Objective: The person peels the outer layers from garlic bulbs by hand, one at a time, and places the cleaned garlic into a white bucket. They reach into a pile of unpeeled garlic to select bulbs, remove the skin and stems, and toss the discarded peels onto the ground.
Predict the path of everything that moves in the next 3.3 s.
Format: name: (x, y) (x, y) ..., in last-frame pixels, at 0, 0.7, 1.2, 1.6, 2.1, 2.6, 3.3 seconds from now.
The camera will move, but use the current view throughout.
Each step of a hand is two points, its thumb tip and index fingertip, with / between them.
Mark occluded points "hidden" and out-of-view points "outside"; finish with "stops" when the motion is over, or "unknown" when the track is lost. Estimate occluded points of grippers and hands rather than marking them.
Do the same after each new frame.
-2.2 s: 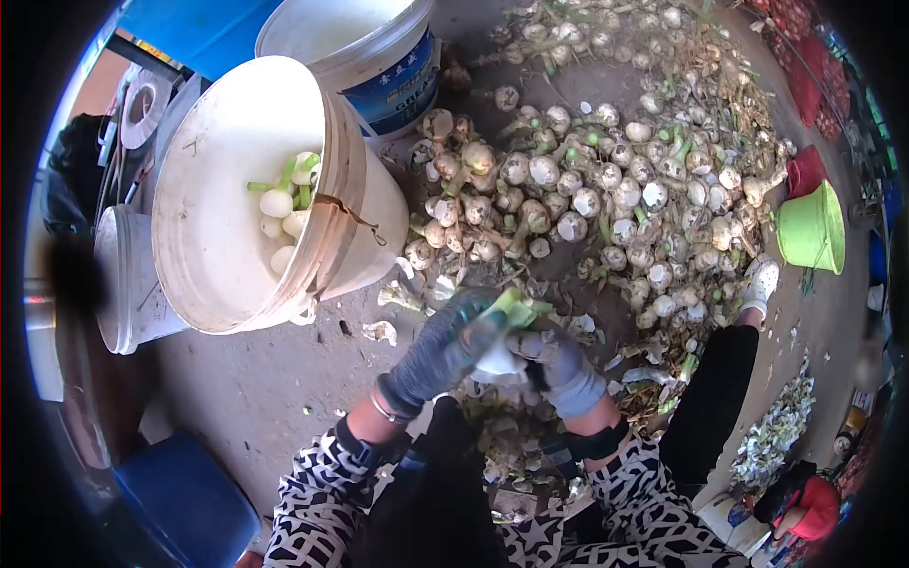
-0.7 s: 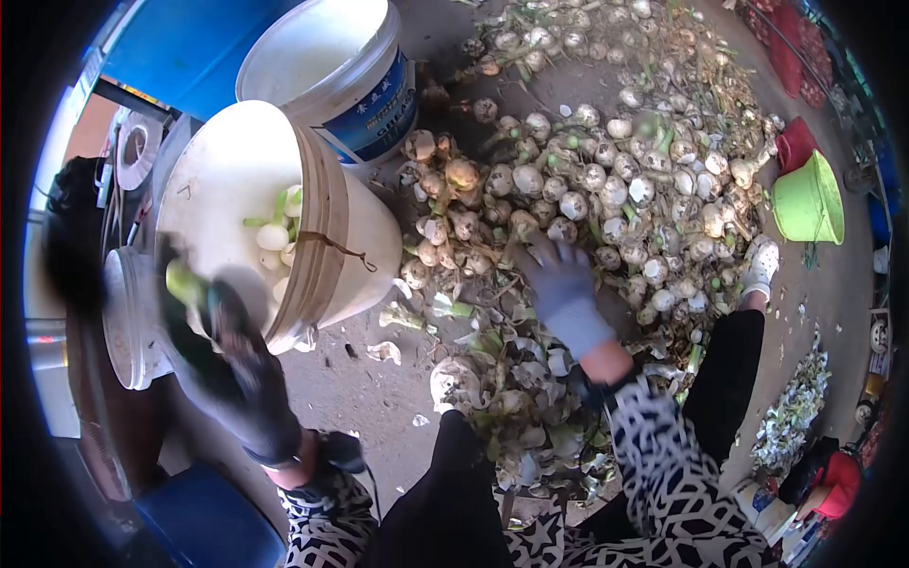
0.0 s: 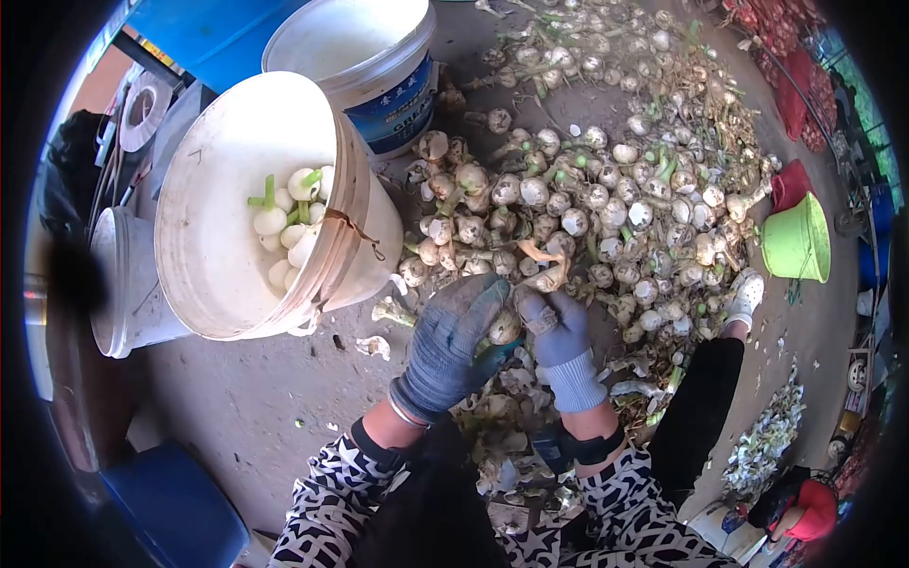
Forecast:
garlic bulb with long dry stalk: (501, 327) (462, 363) (455, 352) (435, 324) (443, 309) (259, 216) hidden
left hand: (507, 343)/(501, 284) (444, 313)/(447, 303) (443, 324)/(473, 323) (424, 290)/(456, 294) (421, 285)/(454, 286) (253, 261)/(182, 210) (533, 348)/(521, 296)
right hand: (521, 297)/(515, 292) (513, 345)/(485, 337) (566, 359)/(539, 356) (542, 462)/(539, 422) (532, 447)/(519, 450) (503, 277)/(515, 247) (549, 323)/(539, 325)

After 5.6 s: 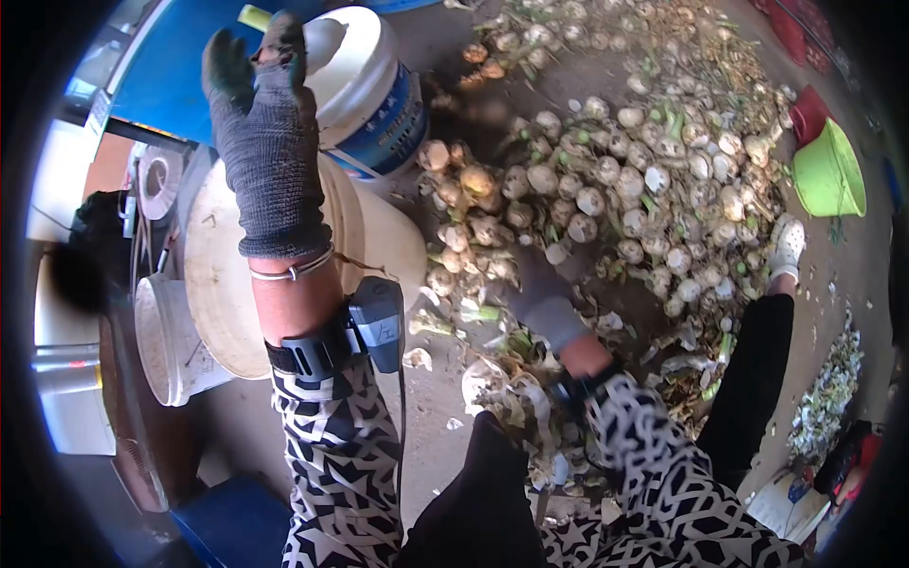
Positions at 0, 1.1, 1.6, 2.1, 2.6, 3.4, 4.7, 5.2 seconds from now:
garlic bulb with green stem: hidden (517, 328) (499, 346) (465, 327) (467, 361) hidden hidden hidden
garlic bulb with green stem: hidden hidden hidden hidden hidden (509, 311) (508, 342) (467, 321)
left hand: (286, 59)/(270, 42) (529, 324)/(525, 295) (491, 325)/(502, 311) (434, 285)/(474, 277) (431, 291)/(472, 278) (501, 339)/(482, 299) (510, 327)/(510, 323) (424, 293)/(467, 287)
right hand: (501, 297)/(513, 269) (537, 348)/(535, 356) (530, 336)/(500, 340) (564, 461)/(566, 430) (595, 466)/(567, 477) (512, 315)/(508, 295) (531, 327)/(518, 339) (673, 417)/(629, 409)

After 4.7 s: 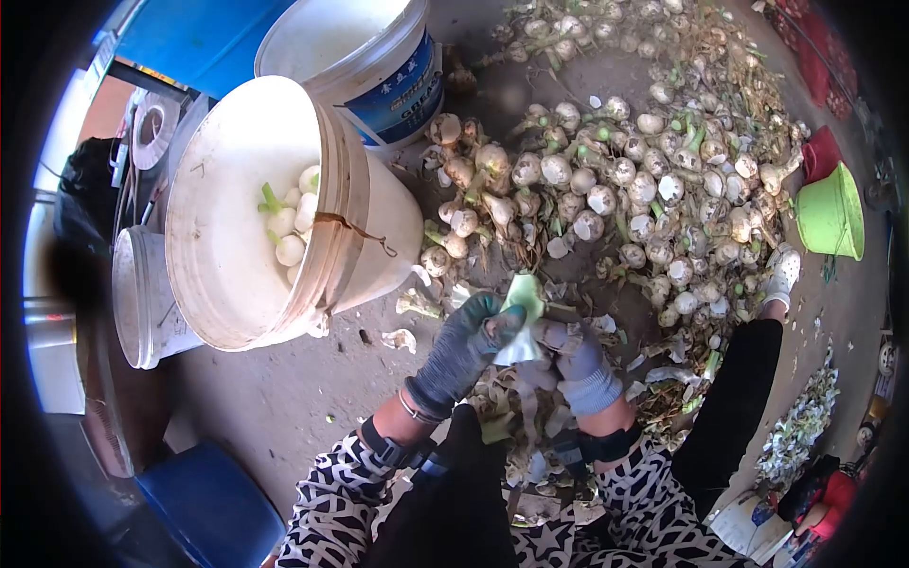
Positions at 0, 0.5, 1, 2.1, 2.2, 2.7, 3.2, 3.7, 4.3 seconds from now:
garlic bulb with green stem: (511, 335) (473, 308) (446, 327) hidden hidden hidden hidden hidden hidden
garlic bulb with green stem: hidden hidden hidden (506, 304) (505, 306) (502, 322) (499, 309) (494, 328) (267, 19)
left hand: (517, 319)/(515, 315) (430, 272)/(477, 270) (433, 300)/(449, 276) (526, 334)/(505, 285) (493, 311)/(503, 291) (504, 308)/(508, 285) (478, 285)/(511, 269) (481, 292)/(521, 291) (240, 54)/(242, 4)
right hand: (537, 322)/(521, 333) (671, 429)/(629, 417) (560, 434)/(574, 414) (540, 304)/(531, 296) (541, 313)/(534, 304) (532, 327)/(522, 332) (519, 375)/(544, 349) (528, 343)/(530, 361) (519, 271)/(506, 248)

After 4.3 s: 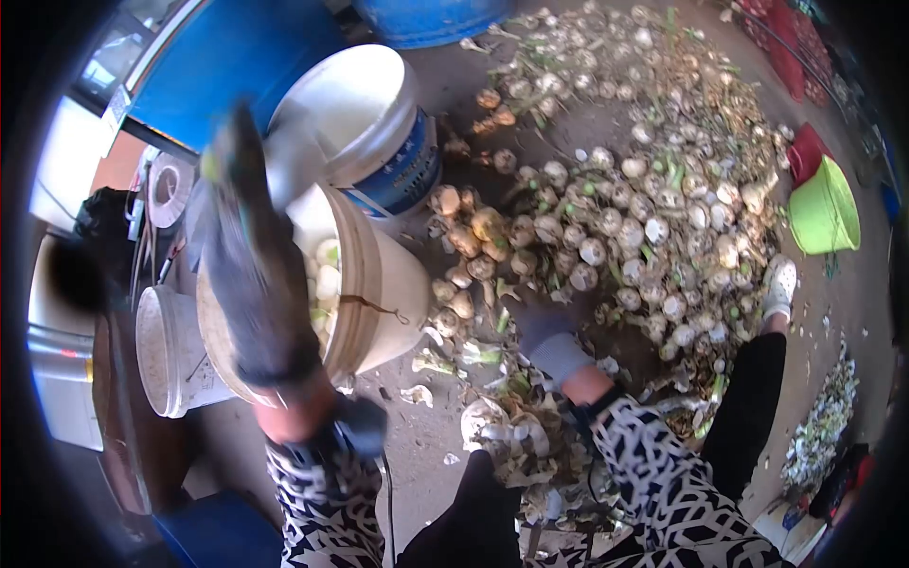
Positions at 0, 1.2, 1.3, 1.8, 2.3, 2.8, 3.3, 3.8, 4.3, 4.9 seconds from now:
garlic bulb with green stem: hidden (508, 369) (508, 362) (497, 367) (505, 353) (343, 119) hidden hidden hidden hidden
garlic bulb with thick stalk: hidden hidden hidden hidden hidden hidden hidden (547, 323) (541, 347) (547, 383)
left hand: (274, 192)/(264, 141) (503, 346)/(509, 326) (493, 335)/(500, 316) (486, 331)/(515, 327) (467, 317)/(516, 307) (296, 161)/(376, 126) (533, 313)/(533, 299) (563, 344)/(550, 301) (532, 350)/(554, 325) (522, 363)/(541, 340)
right hand: (521, 327)/(507, 307) (529, 367)/(524, 372) (526, 354)/(519, 360) (594, 393)/(574, 401) (525, 400)/(529, 375) (586, 341)/(592, 306) (588, 287)/(593, 262) (568, 338)/(573, 311) (575, 355)/(572, 360) (583, 369)/(546, 355)

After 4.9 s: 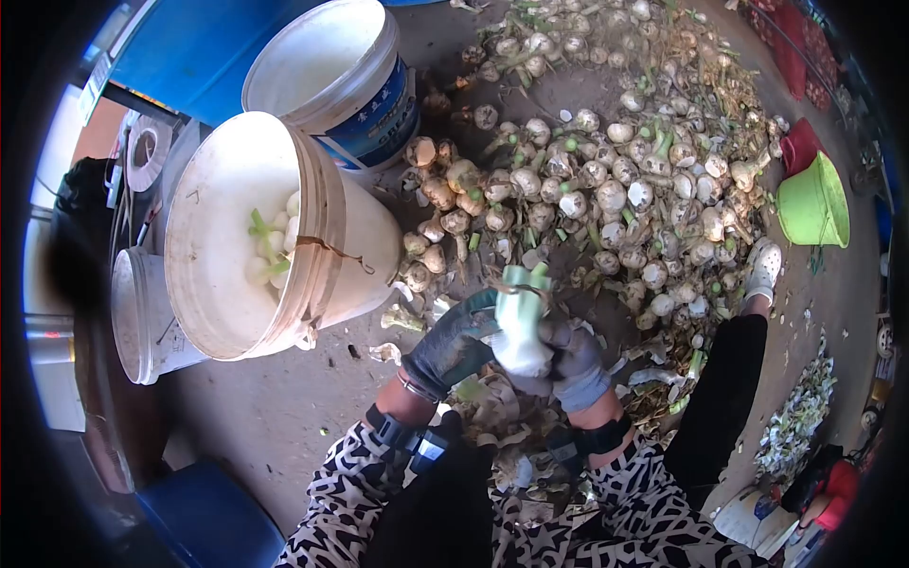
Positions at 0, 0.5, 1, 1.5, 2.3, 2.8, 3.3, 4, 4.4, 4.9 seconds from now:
garlic bulb with thick stalk: (517, 341) (481, 320) (480, 324) (477, 320) (479, 330) (437, 326) (224, 261) hidden hidden hidden
left hand: (491, 317)/(512, 294) (475, 299)/(485, 280) (475, 304)/(483, 292) (452, 287)/(487, 285) (481, 305)/(491, 303) (413, 269)/(465, 270) (197, 315)/(141, 271) (450, 320)/(451, 291) (473, 327)/(447, 267) (462, 327)/(443, 256)
right hand: (556, 327)/(518, 311) (520, 365)/(538, 362) (501, 333)/(501, 340) (519, 354)/(518, 362) (494, 343)/(499, 358) (518, 426)/(513, 419) (462, 303)/(466, 275) (495, 299)/(483, 306) (482, 292)/(477, 287) (486, 296)/(480, 290)

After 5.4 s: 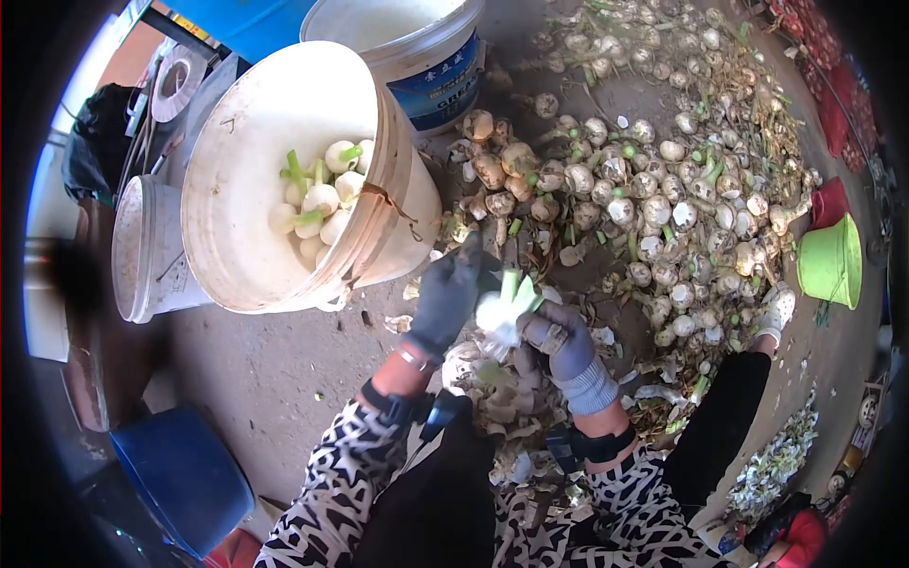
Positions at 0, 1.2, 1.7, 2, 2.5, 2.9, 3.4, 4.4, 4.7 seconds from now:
garlic bulb with green stem: (496, 314) (498, 287) (246, 201) hidden hidden hidden hidden hidden hidden
garlic bulb with long dry stalk: (500, 203) (500, 203) (500, 203) (507, 233) (520, 294) (538, 313) (511, 337) (472, 301) (490, 313)
left hand: (488, 261)/(491, 254) (478, 248)/(533, 260) (203, 207)/(209, 148) (489, 310)/(482, 241) (532, 328)/(524, 259) (535, 327)/(551, 277) (530, 324)/(536, 296) (477, 268)/(500, 276) (496, 278)/(524, 285)
right hand: (517, 325)/(505, 332) (528, 341)/(525, 319) (528, 300)/(535, 279) (498, 220)/(509, 189) (564, 295)/(555, 292) (564, 306)/(563, 297) (550, 366)/(537, 365) (558, 415)/(559, 390) (541, 339)/(544, 328)

